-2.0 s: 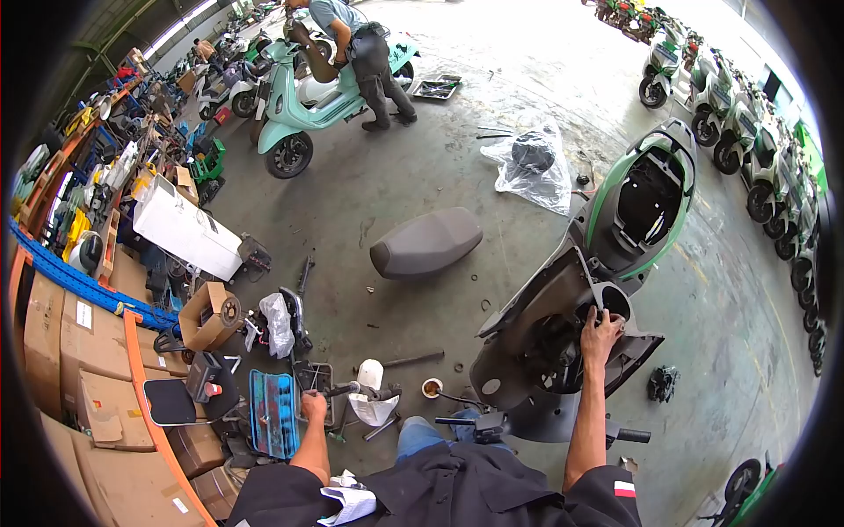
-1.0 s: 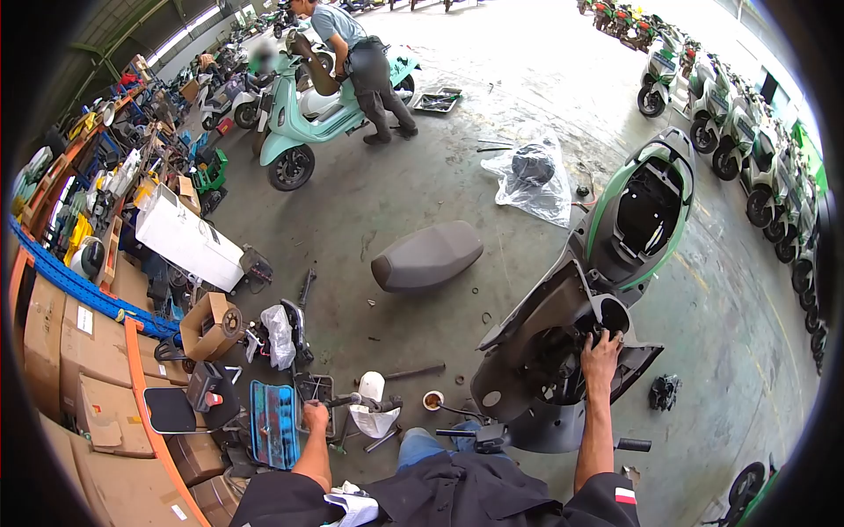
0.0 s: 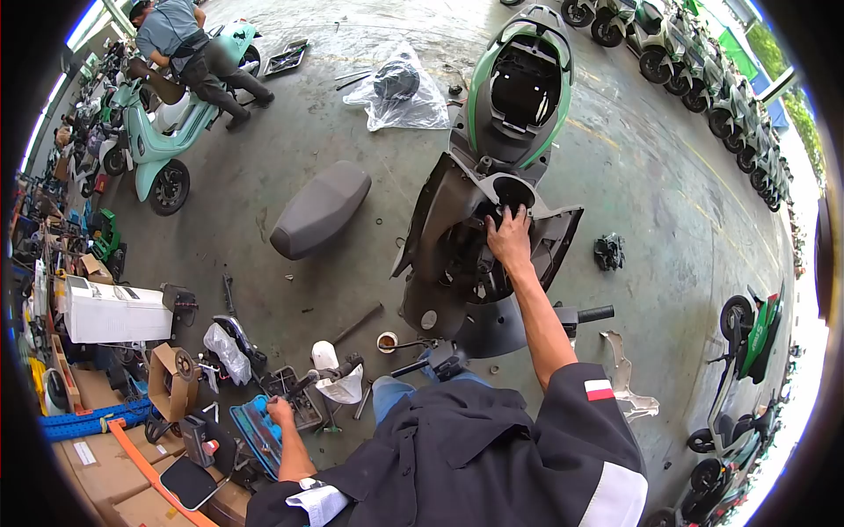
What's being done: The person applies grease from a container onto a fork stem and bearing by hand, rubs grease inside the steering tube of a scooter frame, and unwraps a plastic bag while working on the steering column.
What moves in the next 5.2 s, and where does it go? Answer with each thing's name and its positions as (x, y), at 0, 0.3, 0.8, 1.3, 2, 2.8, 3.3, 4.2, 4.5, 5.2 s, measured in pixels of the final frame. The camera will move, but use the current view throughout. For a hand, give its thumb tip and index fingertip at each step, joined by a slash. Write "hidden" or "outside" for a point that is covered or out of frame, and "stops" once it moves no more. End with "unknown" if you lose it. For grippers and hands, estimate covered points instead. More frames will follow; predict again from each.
scooter front fork with white fender: (320, 375) (320, 377) (321, 378) (306, 385) (320, 378) (321, 374) (321, 374) (302, 380) (297, 389) (293, 413)
left hand: (276, 396)/(275, 395) (277, 397)/(276, 397) (279, 399)/(277, 399) (280, 401)/(278, 401) (279, 397)/(277, 398) (274, 390)/(272, 389) (274, 389)/(273, 389) (276, 387)/(272, 389) (277, 392)/(270, 391) (289, 412)/(281, 406)
right hand: (490, 220)/(508, 206) (491, 221)/(514, 212) (490, 214)/(515, 212) (490, 207)/(512, 200) (490, 225)/(515, 214) (486, 225)/(499, 214) (491, 226)/(512, 218) (479, 254)/(491, 239) (405, 323)/(405, 301) (341, 447)/(323, 423)

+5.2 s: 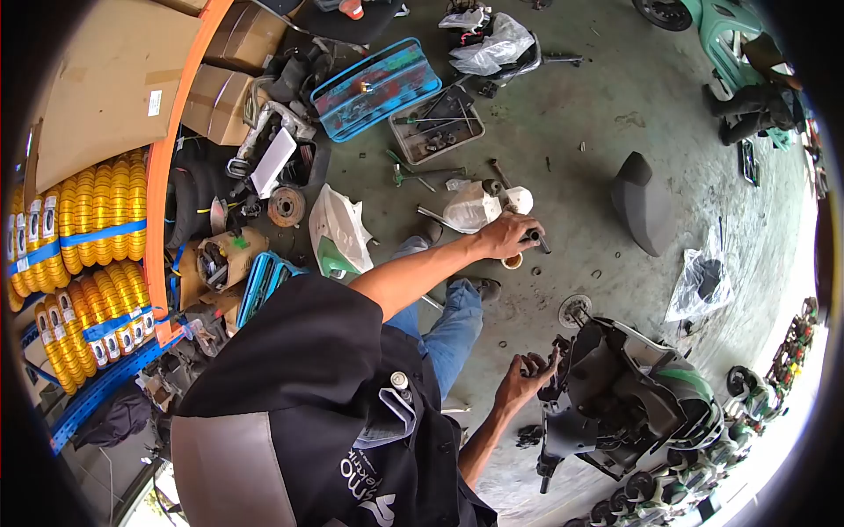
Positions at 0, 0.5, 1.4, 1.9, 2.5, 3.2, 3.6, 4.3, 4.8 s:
small clear plastic parts bag: (458, 184) (458, 184) (458, 184) (455, 184) (428, 194) (521, 355) (543, 399) (610, 453) (615, 456)
left hand: (534, 247)/(539, 233) (529, 250)/(535, 227) (442, 190)/(442, 181) (446, 192)/(446, 177) (449, 235)/(458, 198) (501, 375)/(559, 327) (520, 395)/(572, 387) (597, 450)/(625, 447) (603, 455)/(627, 452)
right hand: (520, 360)/(558, 349) (498, 347)/(528, 327) (573, 246)/(586, 242) (566, 246)/(580, 244) (471, 290)/(515, 278) (514, 377)/(619, 377) (536, 408)/(598, 398) (606, 458)/(627, 440) (612, 457)/(632, 448)

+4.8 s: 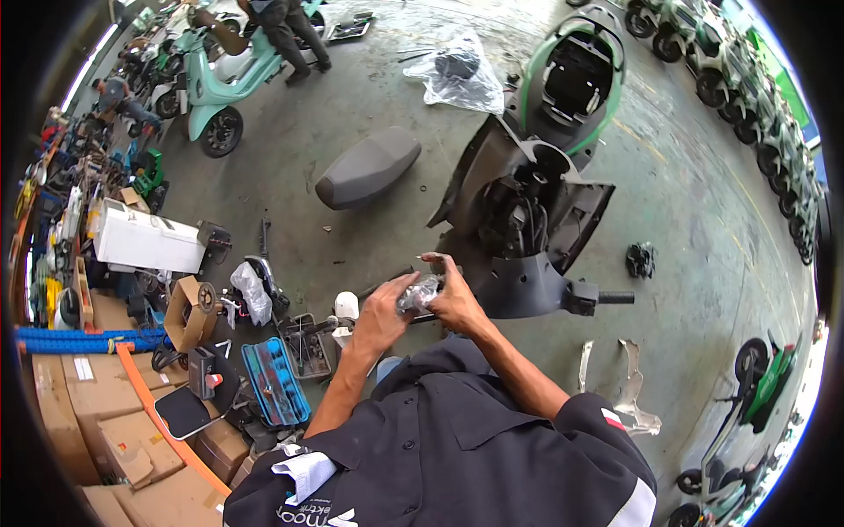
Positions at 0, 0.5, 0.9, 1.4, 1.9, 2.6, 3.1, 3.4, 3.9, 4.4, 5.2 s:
small clear plastic parts bag: (419, 294) (404, 294) (391, 300) (389, 305) (384, 308) (382, 313) (383, 316) (381, 318) (380, 319) (380, 321) (376, 327)
steering bearing ring: hidden (430, 275) (512, 216) (546, 188) (540, 171) (538, 169) (544, 169) (538, 171) (535, 179) stops
left hand: (417, 311)/(418, 274) (406, 313)/(399, 283) (396, 316)/(383, 291) (401, 322)/(386, 301) (393, 323)/(379, 303) (389, 328)/(375, 307) (394, 329)/(376, 309) (388, 332)/(375, 311) (388, 333)/(374, 312) (388, 334)/(375, 312) (384, 341)/(370, 320)
right hand: (419, 299)/(429, 257) (419, 286)/(415, 254) (497, 216)/(506, 194) (540, 191)/(541, 184) (544, 174)/(545, 162) (538, 176)/(545, 159) (542, 174)/(550, 156) (546, 192)/(546, 161) (538, 198)/(537, 172) (539, 198)/(542, 170) (542, 194)/(544, 175)

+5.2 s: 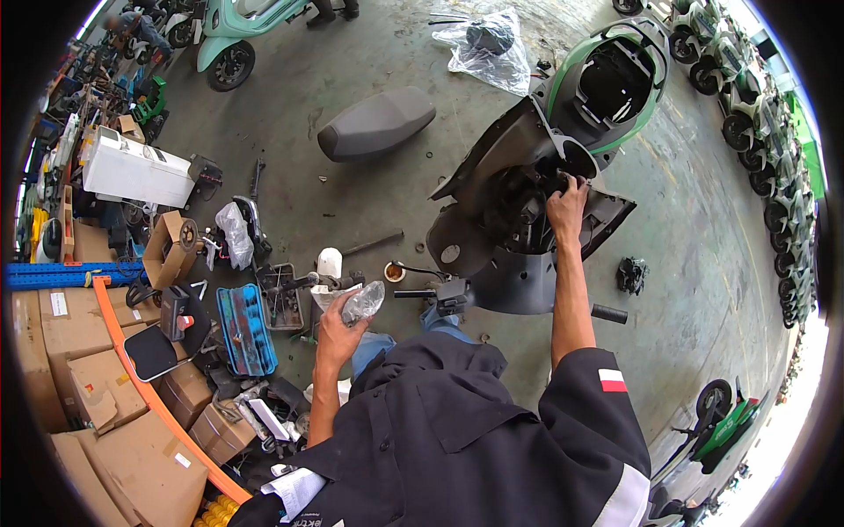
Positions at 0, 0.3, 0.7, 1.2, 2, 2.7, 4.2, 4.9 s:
right hand: (562, 193)/(568, 174) (563, 185)/(565, 173) (562, 186)/(563, 173) (548, 188)/(569, 177) (545, 176)/(568, 170) (551, 163)/(561, 175) (540, 186)/(565, 173) (562, 190)/(567, 185)

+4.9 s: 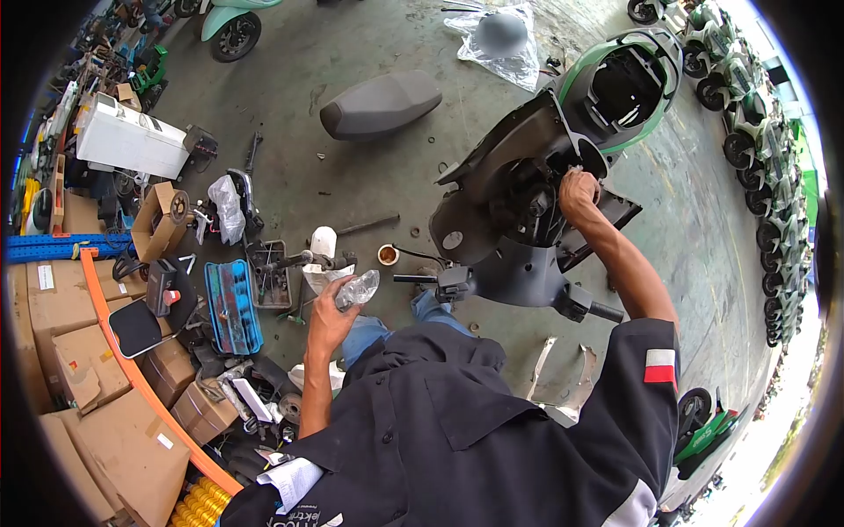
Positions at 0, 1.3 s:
right hand: (571, 186)/(576, 182) (581, 202)/(582, 178)

